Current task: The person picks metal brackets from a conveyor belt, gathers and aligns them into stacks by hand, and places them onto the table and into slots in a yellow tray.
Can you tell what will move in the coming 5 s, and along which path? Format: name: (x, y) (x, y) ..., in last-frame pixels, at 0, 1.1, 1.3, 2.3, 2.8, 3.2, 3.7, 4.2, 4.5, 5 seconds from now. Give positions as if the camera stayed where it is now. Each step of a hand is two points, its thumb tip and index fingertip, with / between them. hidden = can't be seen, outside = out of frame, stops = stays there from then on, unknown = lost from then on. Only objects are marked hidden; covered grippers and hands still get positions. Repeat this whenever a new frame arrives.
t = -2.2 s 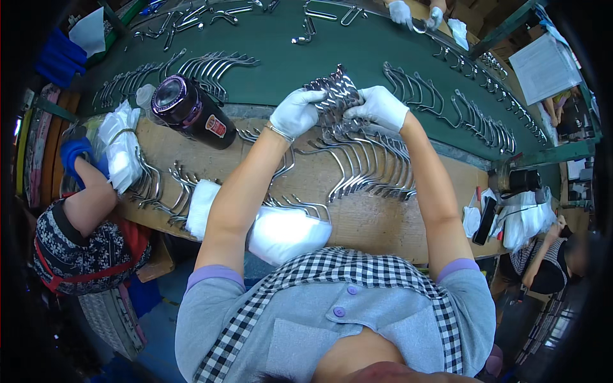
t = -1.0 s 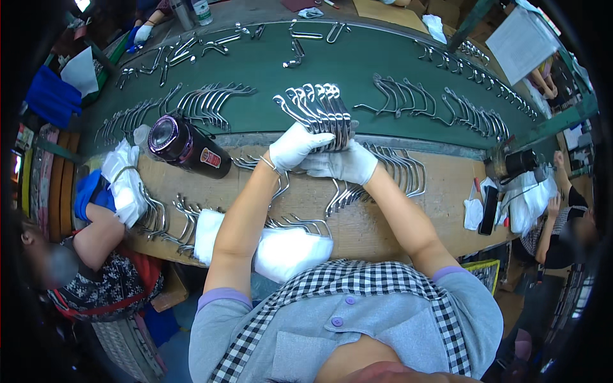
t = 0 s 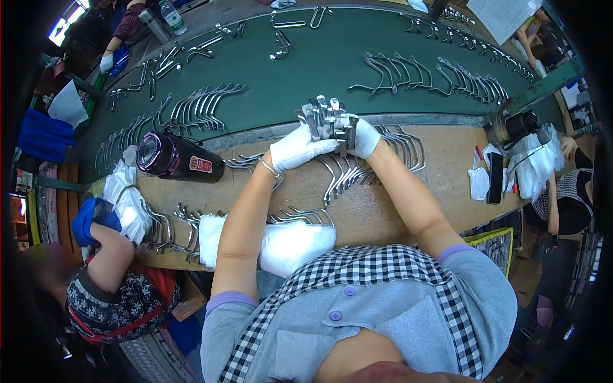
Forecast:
bunch of chrome brackets: (329, 123) (315, 83) (332, 79) (368, 78) stops
bunch of chrome brackets: (204, 105) (204, 105) (204, 105) (208, 103) (216, 93) (223, 104) (267, 113) (274, 122) (280, 119) (279, 103)
left hand: (340, 145)/(342, 133) (262, 116)/(261, 97) (281, 116)/(283, 98) (242, 91)/(243, 82) (242, 87)/(238, 77) (215, 106)/(209, 109) (255, 96)/(267, 88) (258, 93)/(285, 86) (274, 108)/(298, 94) (308, 121)/(310, 98)
right hand: (327, 125)/(317, 122) (322, 66)/(326, 61) (349, 56)/(344, 52) (233, 108)/(234, 107) (242, 91)/(245, 91) (244, 104)/(242, 107) (296, 124)/(289, 118) (300, 143)/(301, 140) (308, 140)/(301, 133) (331, 119)/(314, 136)

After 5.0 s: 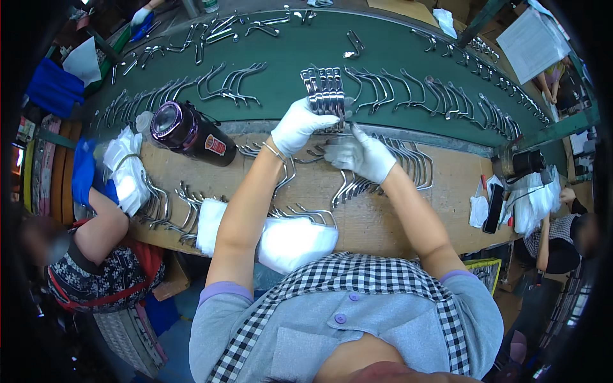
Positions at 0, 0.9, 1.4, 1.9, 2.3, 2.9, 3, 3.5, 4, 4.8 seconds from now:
bunch of chrome brackets: (326, 96) (354, 115) (362, 126) (383, 140) (425, 161) (449, 176) (448, 174) (462, 183) stops
row of curved chrome brackets: (345, 182) (345, 182) (345, 182) (345, 182) (345, 182) (345, 182) (345, 182) (338, 163) (327, 157) (334, 154)
left hand: (339, 121)/(343, 99) (358, 144)/(358, 133) (367, 154)/(371, 149) (359, 168)/(369, 155) (356, 148)/(359, 138) (348, 125)/(348, 118) (347, 126)/(346, 118) (342, 201)/(334, 183) (324, 185)/(325, 169) (360, 193)/(368, 173)
right hand: (358, 124)/(335, 137) (348, 120)/(332, 117) (354, 115)/(344, 114) (374, 126)/(367, 117) (427, 142)/(429, 129) (448, 164)/(449, 154) (452, 165)/(455, 155) (366, 197)/(360, 171) (345, 188)/(344, 166) (400, 174)/(415, 153)

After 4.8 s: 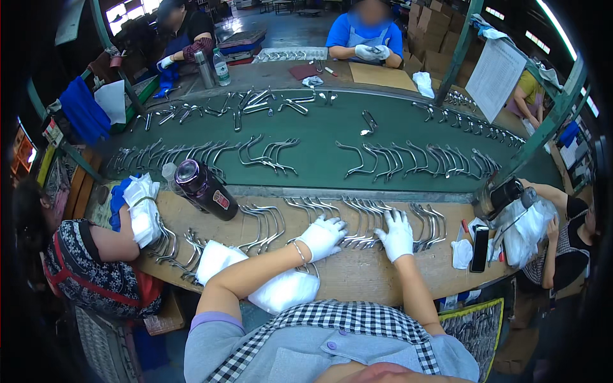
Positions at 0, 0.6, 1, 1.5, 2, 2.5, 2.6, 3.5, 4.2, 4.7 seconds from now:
bunch of chrome brackets: (429, 226) (429, 226) (429, 226) (429, 226) (428, 221) (421, 223) (419, 224) (398, 220) (403, 223) (403, 223)
bunch of chrome brackets: (270, 156) (270, 156) (270, 156) (270, 156) (270, 156) (270, 156) (270, 156) (270, 156) (285, 147) (279, 154)
row of curved chrome brackets: (314, 214) (302, 221) stops
row of curved chrome brackets: (372, 220) (357, 209) (353, 227) stops
left hand: (340, 249)/(346, 232) (386, 274)/(410, 230) (390, 376)/(421, 356) (420, 343)/(435, 325) (418, 348)/(432, 336) (391, 373)/(443, 347) (388, 373)/(402, 359) (400, 270)/(395, 269) (288, 172)/(292, 171) (264, 169)/(265, 165)
right hand: (377, 231)/(390, 212) (376, 222)/(384, 199) (364, 239)/(369, 218) (362, 241)/(366, 223) (417, 221)/(426, 208) (424, 222)/(441, 216) (420, 223)/(437, 216) (402, 224)/(417, 214) (293, 167)/(300, 153) (312, 175)/(324, 166)

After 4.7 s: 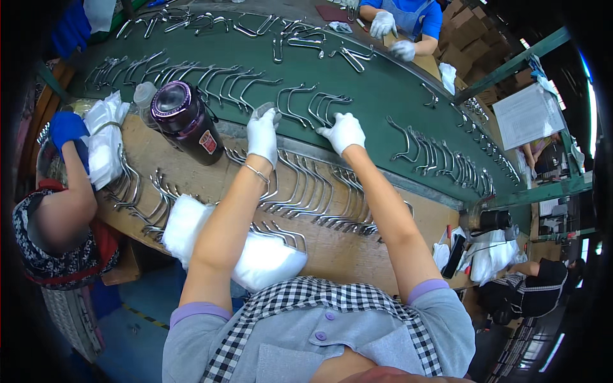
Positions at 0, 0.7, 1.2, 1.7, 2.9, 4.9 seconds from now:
bunch of chrome brackets: (314, 107) (308, 108) (322, 144) (332, 164) (347, 164) (373, 184)
left hand: (273, 109)/(274, 103) (283, 114)/(275, 105) (306, 120)/(322, 117) (309, 115)/(338, 126) (324, 120)/(350, 134) (344, 207)/(355, 196)
right hand: (324, 129)/(339, 122) (311, 127)/(316, 120) (326, 158)/(326, 144) (330, 171)/(339, 160) (331, 109)/(336, 110) (367, 166)/(362, 153)

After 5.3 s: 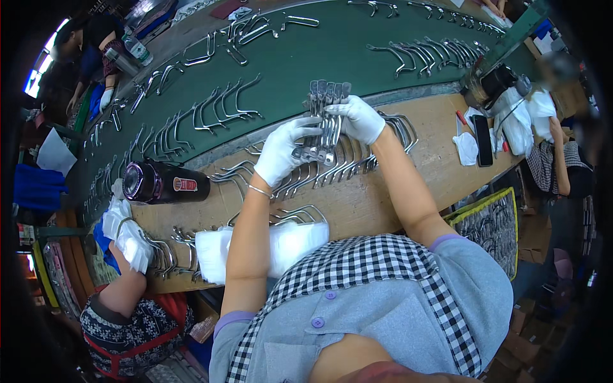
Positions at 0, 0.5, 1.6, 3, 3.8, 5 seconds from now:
bunch of chrome brackets: (324, 122) (330, 109) (350, 60) (337, 65) stops
bunch of chrome brackets: (225, 105) (225, 105) (225, 105) (218, 113) (249, 137) (245, 113)
left hand: (323, 156)/(324, 133) (316, 155)/(319, 134) (256, 112)/(257, 105) (227, 124)/(240, 122) (244, 112)/(255, 101) (290, 122)/(289, 109)
right hand: (330, 109)/(317, 100) (322, 115)/(311, 108) (363, 42)/(373, 32) (238, 118)/(245, 116) (284, 131)/(286, 122) (297, 111)/(269, 137)

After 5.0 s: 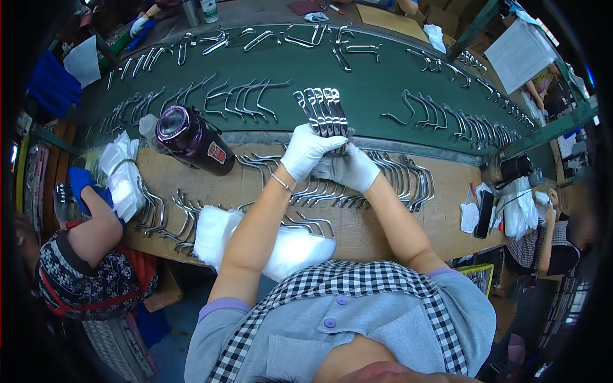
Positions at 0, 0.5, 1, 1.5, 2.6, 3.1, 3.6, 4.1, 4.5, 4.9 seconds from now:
bunch of chrome brackets: (324, 115) (347, 131) (351, 126) (366, 94) (378, 101) stops
bunch of chrome brackets: (244, 100) (244, 100) (244, 100) (244, 100) (278, 98) (283, 130) (274, 138) (271, 138) (267, 129) (295, 135)
small bunch of chrome brackets: hidden hidden hidden hidden (234, 100) (234, 100) (240, 99) (247, 97) (303, 87) (319, 131)
left hand: (345, 139)/(347, 128) (352, 159)/(355, 151) (328, 156)/(338, 138) (315, 127)/(314, 116) (263, 108)/(266, 104) (286, 111)/(297, 104) (300, 115)/(303, 109) (294, 113)/(297, 110) (275, 107)/(286, 103) (291, 106)/(311, 103)
right hand: (352, 132)/(314, 144) (341, 128)/(331, 123) (342, 115)/(338, 108) (378, 89)/(386, 85) (292, 100)/(290, 103) (295, 107)/(310, 105) (244, 90)/(247, 88) (254, 108)/(255, 101) (316, 92)/(310, 86) (337, 141)/(336, 126)

